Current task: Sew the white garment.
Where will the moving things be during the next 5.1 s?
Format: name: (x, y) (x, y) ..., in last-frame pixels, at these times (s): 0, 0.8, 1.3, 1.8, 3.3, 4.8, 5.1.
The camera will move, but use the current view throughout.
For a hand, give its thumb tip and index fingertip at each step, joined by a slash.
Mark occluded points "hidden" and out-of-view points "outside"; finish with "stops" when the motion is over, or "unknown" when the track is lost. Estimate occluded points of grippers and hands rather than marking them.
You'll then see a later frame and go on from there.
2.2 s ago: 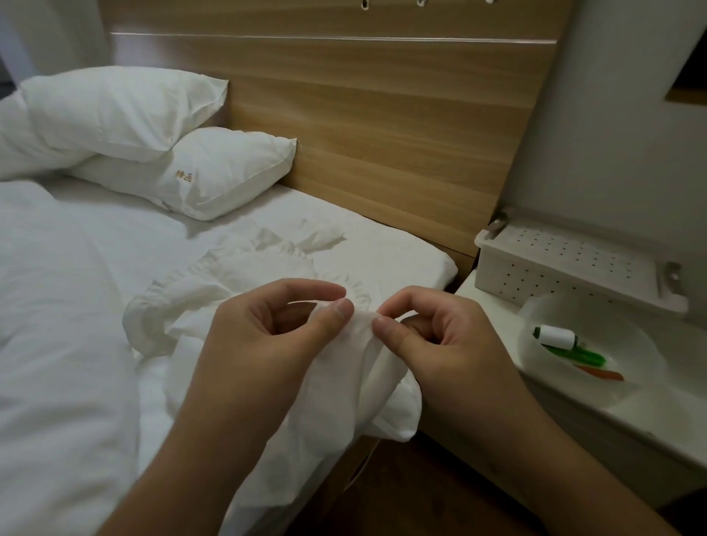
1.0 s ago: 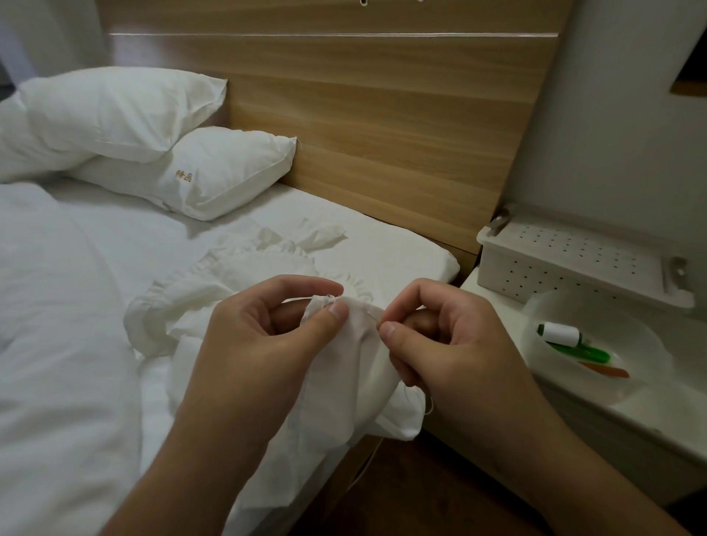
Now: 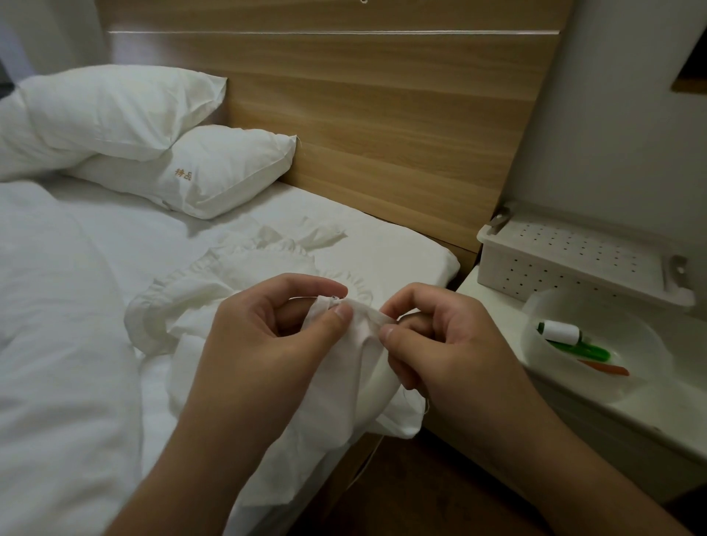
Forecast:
left hand: (346, 311)/(347, 295) (358, 322)/(349, 297) (362, 327)/(355, 304) (352, 317)/(347, 298) (351, 317)/(346, 301) (360, 319)/(361, 299) (362, 318)/(364, 297)
right hand: (385, 330)/(379, 334) (378, 327)/(383, 339) (378, 327)/(383, 340) (381, 331)/(381, 342) (385, 337)/(380, 340) (375, 328)/(364, 304) (382, 315)/(371, 281)

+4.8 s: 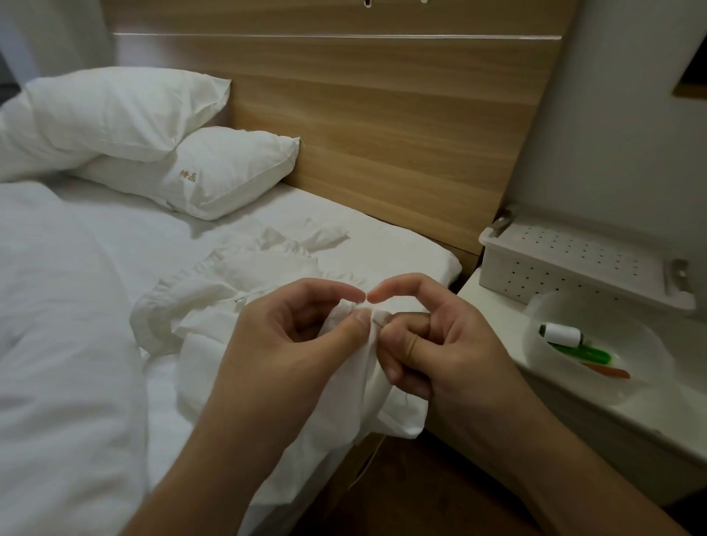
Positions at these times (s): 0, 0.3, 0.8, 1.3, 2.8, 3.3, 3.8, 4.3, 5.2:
white ruffled garment: (342, 381) (345, 383) (349, 386) (342, 380) (350, 378) (345, 373) (333, 366) (313, 360) (337, 373)
sewing needle with white thread: (373, 316) (370, 314) (371, 320) (368, 321) (408, 307) (448, 303) (438, 304) (446, 286) (433, 309)
left hand: (365, 320)/(366, 301) (367, 319)/(369, 299) (370, 320)/(371, 301) (353, 315)/(354, 297) (335, 324)/(379, 326) (316, 323)/(358, 324) (308, 309)/(341, 302) (285, 289)/(293, 271) (354, 310)/(357, 292)
right hand: (380, 330)/(369, 306) (387, 317)/(376, 283) (392, 322)/(391, 299) (390, 318)/(384, 299) (384, 338)/(396, 332) (448, 301)/(459, 313) (433, 304)/(437, 345) (448, 290)/(443, 326) (391, 313)/(391, 313)

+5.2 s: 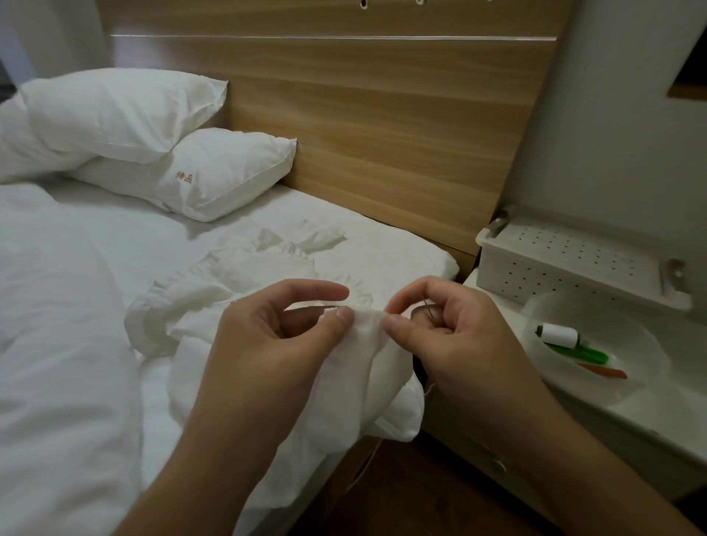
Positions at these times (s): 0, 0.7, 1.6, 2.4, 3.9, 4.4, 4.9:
white ruffled garment: (331, 376) (326, 375) (335, 381) (345, 388) (340, 388) (339, 384) (336, 381)
sewing needle with white thread: (428, 311) (376, 316) (376, 320) (373, 324) (373, 324) (370, 318) (367, 312)
left hand: (348, 311)/(351, 294) (343, 309)/(347, 289) (351, 317)/(357, 297) (362, 325)/(357, 302) (362, 324)/(363, 308) (360, 321)/(358, 301) (352, 307)/(351, 283)
right hand: (386, 315)/(386, 315) (387, 320)/(384, 332) (385, 321)/(372, 324) (384, 325)/(384, 336) (384, 333)/(377, 347) (379, 319)/(373, 308) (383, 313)/(374, 302)

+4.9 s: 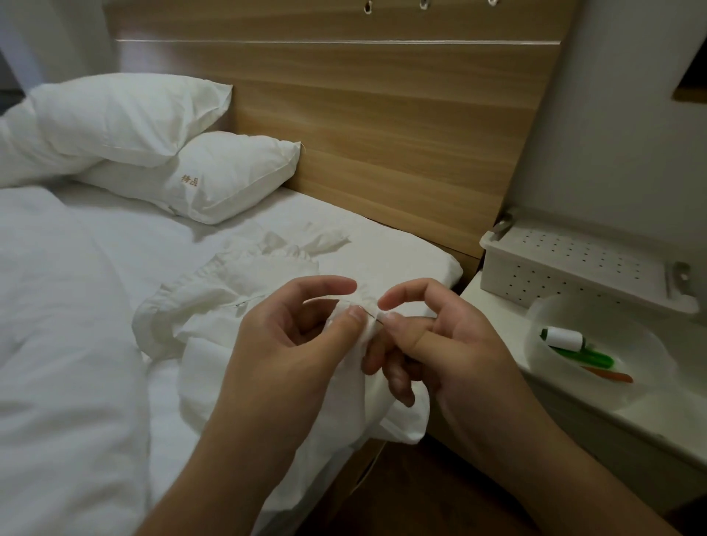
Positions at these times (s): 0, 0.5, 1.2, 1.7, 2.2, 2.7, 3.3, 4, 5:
white ruffled garment: (342, 385) (351, 396) (356, 392) (371, 394) (363, 388) (353, 381) (334, 371) (339, 379) (347, 384)
sewing needle with white thread: (373, 316) (367, 316) (371, 320) (400, 326) (454, 281) (434, 304) (462, 293) (380, 308) (371, 322)
left hand: (359, 311)/(357, 287) (367, 323)/(373, 306) (374, 333)/(369, 310) (373, 333)/(401, 311) (346, 347)/(391, 360) (319, 335)/(361, 344) (320, 303)/(337, 287) (350, 312)/(355, 293) (353, 319)/(361, 297)
right hand: (389, 317)/(379, 306) (387, 328)/(401, 318) (376, 336)/(376, 329) (408, 311)/(394, 319) (452, 265)/(454, 269) (425, 323)/(435, 333) (444, 299)/(436, 294) (385, 319)/(374, 344) (383, 328)/(379, 309)

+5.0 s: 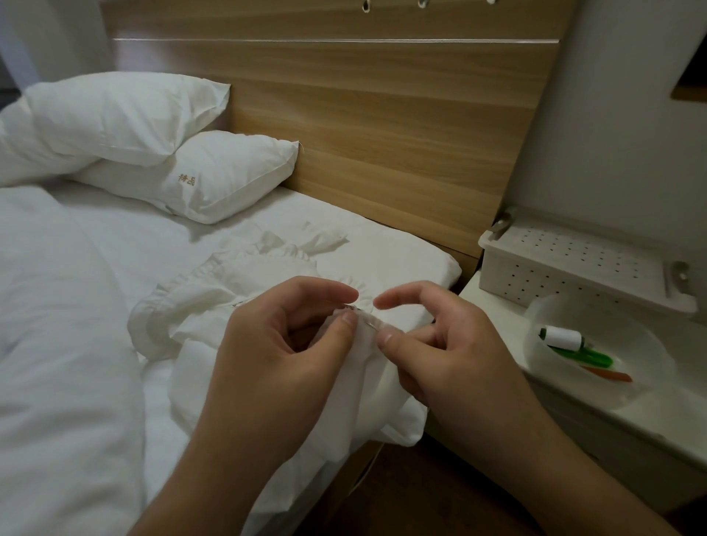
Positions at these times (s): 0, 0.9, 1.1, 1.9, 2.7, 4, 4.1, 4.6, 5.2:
white ruffled garment: (345, 385) (355, 390) (354, 390) (344, 387) (344, 389) (353, 394) stops
sewing needle with white thread: (369, 322) (369, 323) (370, 320) (371, 326) (374, 327) (367, 315) (366, 314) (367, 322) (400, 319)
left hand: (351, 319)/(359, 297) (364, 331)/(364, 307) (365, 332)/(365, 309) (357, 322)/(352, 305) (358, 321)/(355, 306) (364, 331)/(379, 327) (363, 330)/(381, 326) (368, 329)/(376, 324) (365, 326)/(380, 319)
right hand: (381, 328)/(377, 309) (380, 332)/(387, 346) (380, 330)/(378, 335) (386, 345)/(382, 355) (389, 344)/(383, 353) (387, 329)/(387, 312) (383, 327)/(384, 307) (370, 324)/(361, 309) (425, 301)/(406, 304)

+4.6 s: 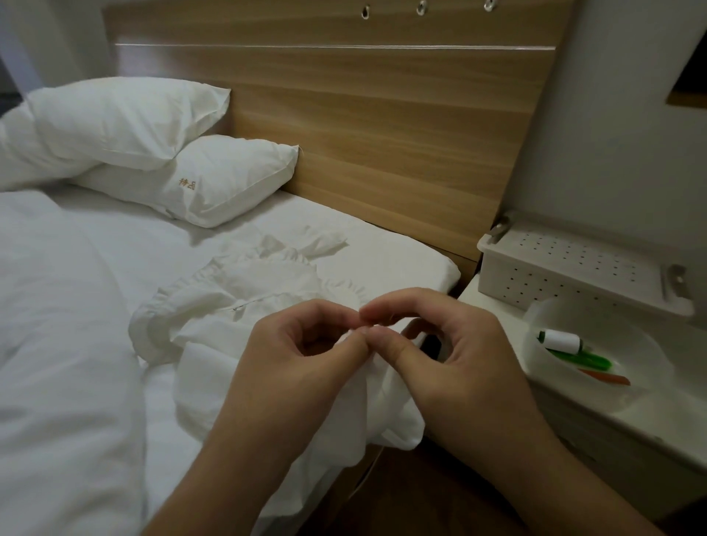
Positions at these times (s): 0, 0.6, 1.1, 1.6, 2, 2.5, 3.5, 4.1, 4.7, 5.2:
white ruffled garment: (351, 398) (357, 396) (346, 384) (336, 376) (331, 376) (332, 381) (340, 385) (347, 385) (351, 388) (341, 385)
sewing needle with white thread: (367, 326) (400, 324) (429, 293) (439, 318) (442, 292) (370, 333) (370, 329) (378, 324) (376, 323) (373, 327)
left hand: (368, 333)/(376, 328) (365, 330)/(380, 323) (330, 328)/(369, 333) (325, 312)/(345, 309) (336, 313)/(342, 297) (340, 315)/(350, 303) (349, 319)/(357, 299) (361, 325)/(355, 300) (367, 333)/(362, 310) (351, 322)/(359, 309)
right hand: (370, 328)/(361, 313) (424, 306)/(405, 309) (429, 285)/(424, 300) (422, 334)/(436, 353) (446, 289)/(412, 297) (378, 333)/(383, 350) (385, 329)/(378, 338) (389, 327)/(392, 339) (386, 327)/(379, 333) (389, 330)/(386, 346)

